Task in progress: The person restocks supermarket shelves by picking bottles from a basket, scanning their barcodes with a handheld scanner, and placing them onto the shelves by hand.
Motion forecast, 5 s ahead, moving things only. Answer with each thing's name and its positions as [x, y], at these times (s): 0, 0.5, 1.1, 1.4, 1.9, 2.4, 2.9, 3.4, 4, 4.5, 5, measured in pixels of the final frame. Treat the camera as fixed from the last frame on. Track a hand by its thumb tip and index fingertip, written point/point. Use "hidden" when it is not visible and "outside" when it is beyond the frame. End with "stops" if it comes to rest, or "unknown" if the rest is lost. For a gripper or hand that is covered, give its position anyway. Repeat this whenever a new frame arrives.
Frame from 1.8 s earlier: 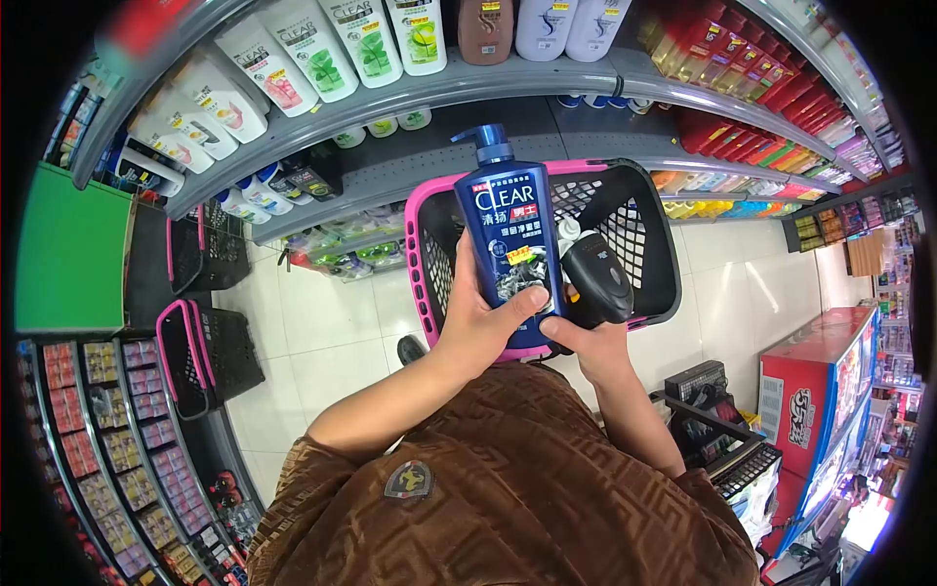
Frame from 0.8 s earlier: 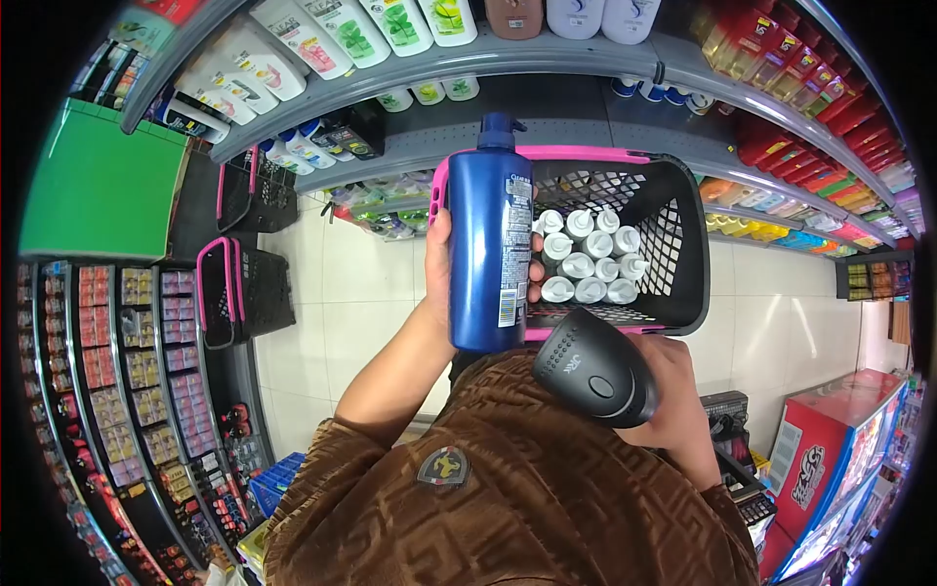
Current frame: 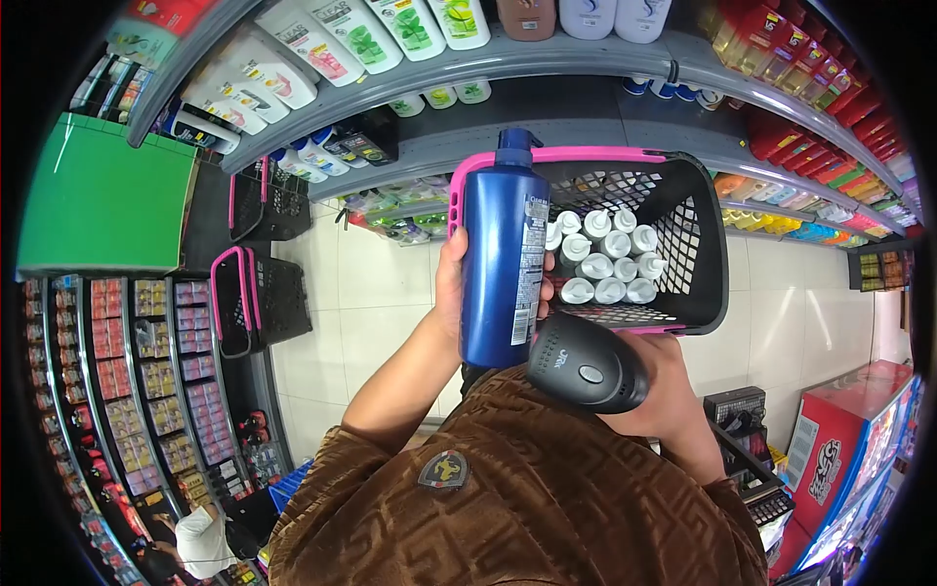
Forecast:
dark blue CLEAR pump bottle: [504, 258] [486, 241] [570, 262] [553, 273] [435, 260] [376, 182] [413, 121] [411, 134] stops
black handheld barcode scanner: [589, 365] [566, 269] [654, 275] [636, 278] [509, 293] [499, 315] [526, 345] [528, 320] [504, 325] stops
left hand: [445, 227]/[538, 219] [489, 252]/[479, 199] [485, 176]/[504, 164] [506, 190]/[499, 156] [441, 301]/[435, 240] [396, 198]/[366, 165] [428, 129]/[393, 119] [416, 153]/[391, 145] [388, 169]/[389, 166] [386, 163]/[388, 164] [432, 165]/[435, 151]
right hand: [586, 391]/[595, 346] [511, 324]/[544, 262] [607, 338]/[625, 279] [595, 345]/[606, 276] [461, 341]/[490, 276] [461, 322]/[482, 305] [491, 347]/[506, 339] [496, 324]/[513, 312] [474, 326]/[491, 314] stops

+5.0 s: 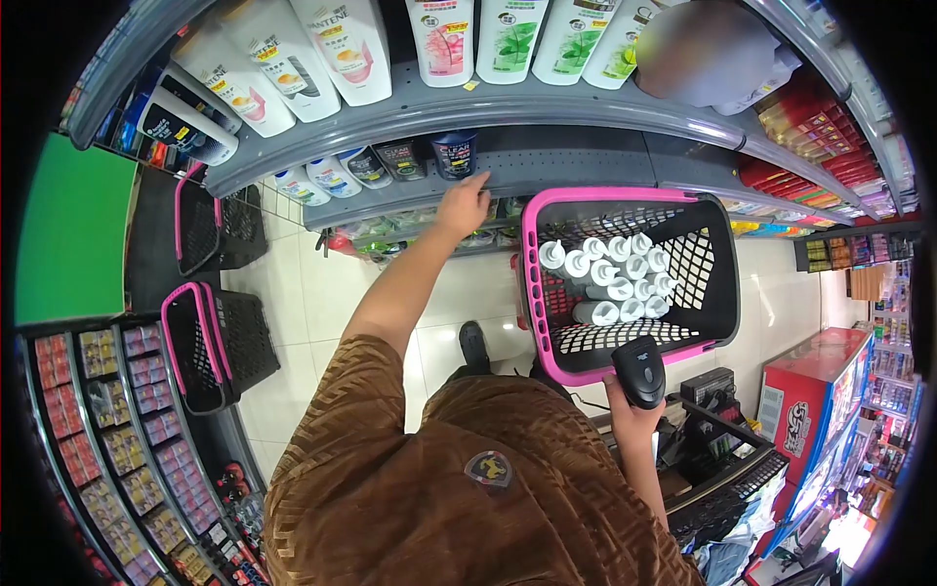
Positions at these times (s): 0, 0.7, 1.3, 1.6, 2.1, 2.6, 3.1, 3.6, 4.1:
black handheld barcode scanner: [638, 372] [646, 376] [636, 370] [633, 373] [631, 379] [685, 358] [735, 339] [748, 342] [744, 318]
white CLEAR pump bottle with lime label: [599, 312] [599, 312] [599, 312] [599, 312] [599, 312] [599, 312] [599, 312] [604, 315] [621, 320]
left hand: [485, 193]/[484, 177] [476, 185]/[473, 161] [447, 173]/[439, 180] [424, 175]/[422, 177] [453, 181]/[452, 176] [483, 206]/[487, 197] [582, 285]/[566, 258] [616, 328]/[607, 306] [638, 332]/[634, 317]
right hand: [610, 379]/[620, 365] [617, 381]/[628, 368] [607, 377]/[618, 363] [602, 380]/[614, 367] [600, 384]/[613, 369] [656, 363]/[663, 352] [717, 349]/[720, 336] [734, 351]/[735, 341] [726, 336]/[725, 327]

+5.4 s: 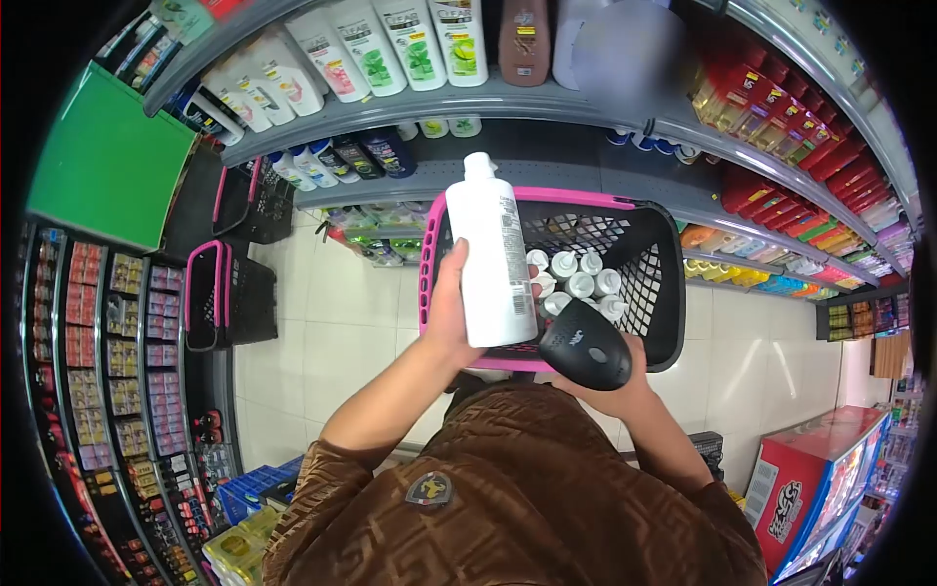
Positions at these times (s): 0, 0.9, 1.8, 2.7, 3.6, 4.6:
black handheld barcode scanner: [586, 346] [599, 409] [575, 391] [524, 388] [615, 305] [629, 300]
white CLEAR pump bottle with lime label: [490, 258] [487, 267] [468, 286] [451, 270] [542, 305] [530, 332]
left hand: [453, 238]/[514, 245] [457, 254]/[520, 262] [435, 275]/[499, 276] [408, 250]/[479, 267] [561, 321]/[550, 279] [531, 390]/[516, 290]
right hand: [552, 382]/[570, 329] [595, 442]/[616, 395] [578, 427]/[581, 369] [523, 417]/[536, 374] [561, 356]/[585, 316] [552, 344]/[588, 292]

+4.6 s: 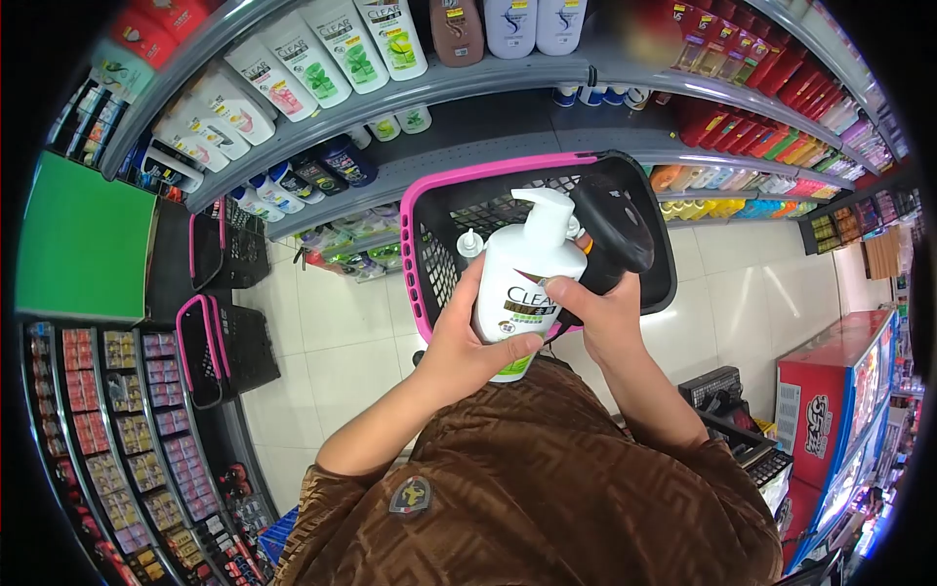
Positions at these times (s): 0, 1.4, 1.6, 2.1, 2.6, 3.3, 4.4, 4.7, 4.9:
black handheld barcode scanner: [612, 229] [661, 198] [638, 190] [482, 226] [501, 261] [510, 330] [315, 344] [310, 340] [309, 328]
white CLEAR pump bottle with lime label: [524, 290] [587, 254] [557, 257] [409, 260] [339, 168] [396, 148] [388, 151] [378, 153] [377, 154]
left hand: [540, 343]/[501, 251] [537, 282]/[533, 229] [491, 227]/[489, 188] [408, 257]/[408, 206] [339, 190]/[330, 162] [389, 134]/[383, 112] [330, 348]/[334, 349] [324, 347]/[328, 345] [323, 335]/[328, 334]
right hand: [549, 288]/[571, 233] [635, 221]/[627, 203] [599, 227]/[602, 200] [425, 291]/[448, 218] [454, 266]/[474, 237] [470, 335]/[490, 321] [379, 158]/[391, 123] [370, 160]/[382, 134] [368, 161]/[381, 136]

